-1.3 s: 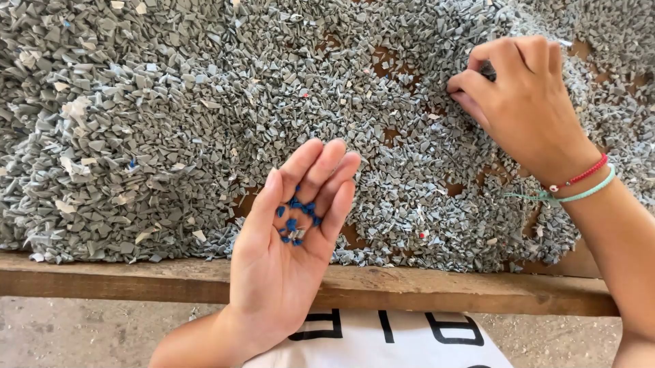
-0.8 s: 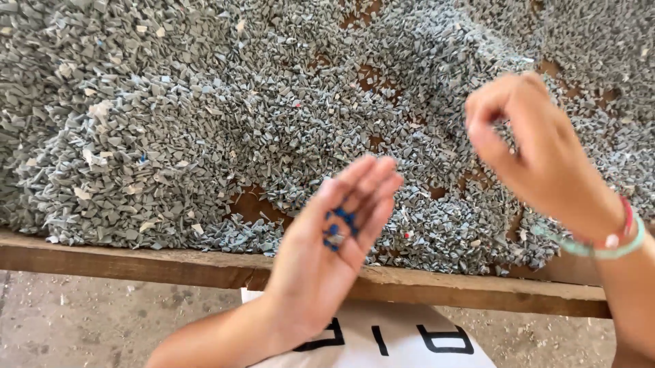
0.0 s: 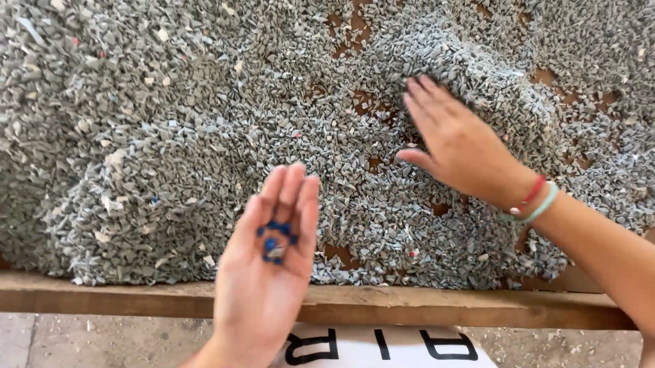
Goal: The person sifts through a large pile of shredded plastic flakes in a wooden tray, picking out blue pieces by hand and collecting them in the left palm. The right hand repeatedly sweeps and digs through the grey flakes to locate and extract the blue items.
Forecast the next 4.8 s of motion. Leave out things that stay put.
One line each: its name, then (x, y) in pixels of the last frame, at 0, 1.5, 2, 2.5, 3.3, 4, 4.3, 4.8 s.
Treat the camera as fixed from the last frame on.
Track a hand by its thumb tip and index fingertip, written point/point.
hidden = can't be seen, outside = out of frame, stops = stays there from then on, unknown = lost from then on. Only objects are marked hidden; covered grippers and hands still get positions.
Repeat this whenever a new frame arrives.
handful of blue plastic flakes: (275, 241) (242, 235) (280, 238) (370, 263) (298, 230) (294, 226) (297, 229) (343, 241)
small blue plastic flake: hidden (417, 93) (437, 138) hidden hidden hidden hidden hidden
left hand: (256, 198)/(284, 170) (215, 202)/(240, 175) (264, 196)/(294, 177) (373, 220)/(415, 218) (285, 190)/(317, 168) (277, 187)/(312, 165) (278, 191)/(314, 168) (334, 200)/(368, 174)
right hand: (396, 157)/(402, 98) (422, 96)/(419, 86) (432, 149)/(438, 136) (468, 202)/(491, 199) (398, 148)/(389, 146) (391, 138)/(387, 137) (392, 137)/(383, 137) (402, 221)/(388, 206)

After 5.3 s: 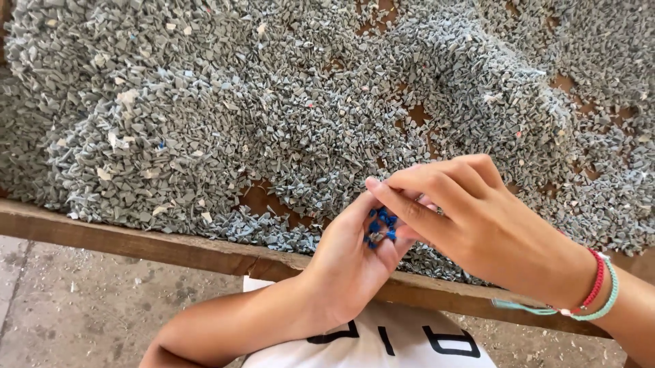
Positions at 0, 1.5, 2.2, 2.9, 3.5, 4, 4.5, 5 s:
handful of blue plastic flakes: (381, 227) (222, 188) (223, 190) (219, 192) (218, 193) (210, 188) (262, 189) (310, 206)
left hand: (379, 181)/(406, 191) (195, 152)/(221, 125) (194, 155)/(216, 135) (190, 157)/(210, 137) (189, 158)/(204, 142) (184, 145)/(179, 133) (246, 145)/(248, 130) (294, 169)/(314, 161)
right hand: (411, 221)/(377, 183) (354, 46)/outside (373, 161)/(357, 94) (374, 251)/(338, 169) (551, 143)/(530, 129) (423, 236)/(410, 155) (426, 218)/(419, 139) (469, 237)/(442, 212)

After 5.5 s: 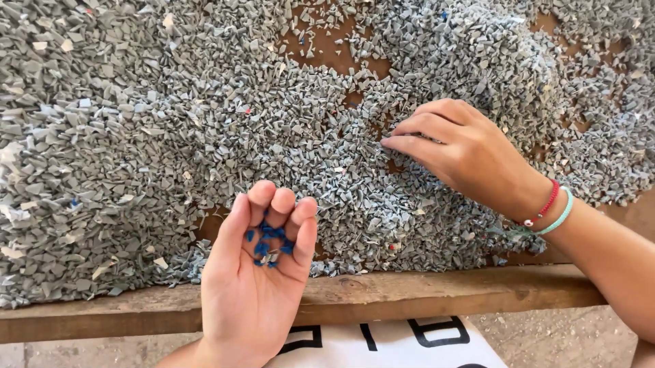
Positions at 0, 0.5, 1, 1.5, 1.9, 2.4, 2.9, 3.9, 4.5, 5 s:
handful of blue plastic flakes: (268, 244) (273, 244) (355, 273) (343, 241) (331, 238) (298, 261) (303, 262) (298, 266) (308, 270) (304, 272)
left hand: (239, 203)/(268, 194) (244, 202)/(274, 192) (349, 219)/(395, 192) (325, 193)/(353, 170) (296, 199)/(314, 172) (255, 240)/(244, 215) (261, 236)/(251, 218) (258, 239)/(239, 233) (271, 245)/(263, 232) (266, 241)/(268, 237)
right hand: (411, 146)/(390, 141) (395, 150)/(390, 139) (476, 232)/(481, 268) (505, 183)/(492, 139) (500, 287)/(458, 219) (440, 191)/(421, 108) (495, 266)/(456, 267) (560, 266)/(505, 202) (587, 277)/(525, 205) (534, 264)/(486, 184)

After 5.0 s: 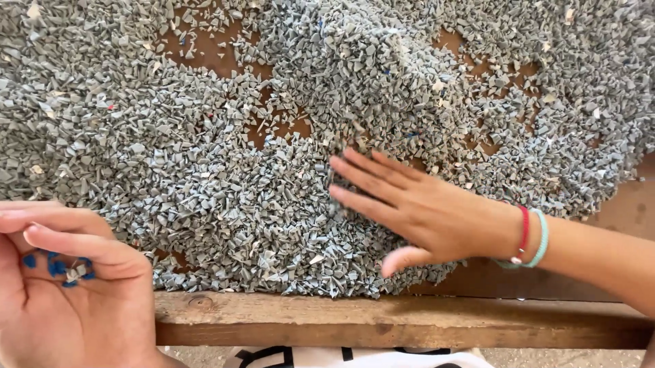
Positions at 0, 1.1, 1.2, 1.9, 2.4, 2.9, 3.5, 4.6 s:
handful of blue plastic flakes: (61, 266) (59, 270) (59, 271) (56, 272) (85, 261) (200, 290) (299, 282) (165, 258)
left hand: (2, 225)/outside (3, 228)/outside outside outside (28, 212)/outside (170, 239)/(179, 236) (290, 234)/(332, 195) (131, 208)/(154, 168)
right hand: (379, 282)/(330, 189) (427, 134)/(431, 130) (429, 132)/(427, 128) (441, 129)/(422, 131) (449, 134)/(427, 138) (413, 148)/(420, 144) (398, 247)/(393, 235) (305, 207)/(288, 126)

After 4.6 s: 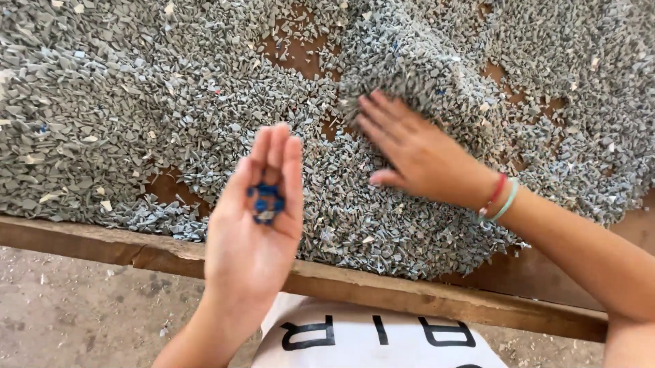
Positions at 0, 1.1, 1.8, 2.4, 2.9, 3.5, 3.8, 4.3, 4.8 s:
handful of blue plastic flakes: (266, 202) (240, 198) (305, 213) (259, 196) (219, 197) (220, 196) (215, 196) stops
left hand: (249, 159)/(270, 130) (209, 165)/(226, 137) (296, 170)/(321, 146) (233, 158)/(258, 131) (187, 165)/(201, 137) (187, 166)/(194, 142) (182, 164)/(184, 142) stops
right hand: (367, 183)/(357, 117) (373, 95)/(370, 92) (377, 155)/(382, 152) (354, 127)/(352, 83) (339, 246)/(306, 165) (425, 155)/(420, 137) (378, 221)/(360, 154) (432, 178)/(417, 160) (420, 127)/(425, 116)

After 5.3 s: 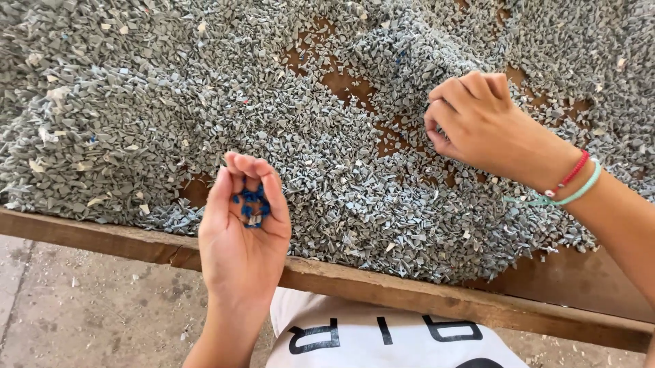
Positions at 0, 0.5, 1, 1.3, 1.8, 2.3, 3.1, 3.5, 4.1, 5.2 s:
handful of blue plastic flakes: (253, 206) (340, 220) (337, 221) (337, 222) (338, 222) (345, 219) (330, 218) (328, 219) (329, 216) (239, 194)
left hand: (224, 171)/(231, 156) (329, 178)/(348, 176) (322, 182)/(341, 179) (321, 183)/(342, 181) (323, 182)/(345, 181) (329, 182)/(360, 162) (309, 182)/(337, 156) (306, 182)/(337, 158) (307, 180)/(337, 158) (211, 163)/(226, 132)
right hand: (434, 130)/(450, 119) (447, 157)/(447, 156) (428, 186)/(437, 177) (432, 189)/(418, 186) (431, 172)/(438, 176) (426, 183)/(426, 177) (407, 156)/(411, 148) (408, 141)/(407, 135) (402, 134)/(415, 136) (360, 153)/(369, 89)

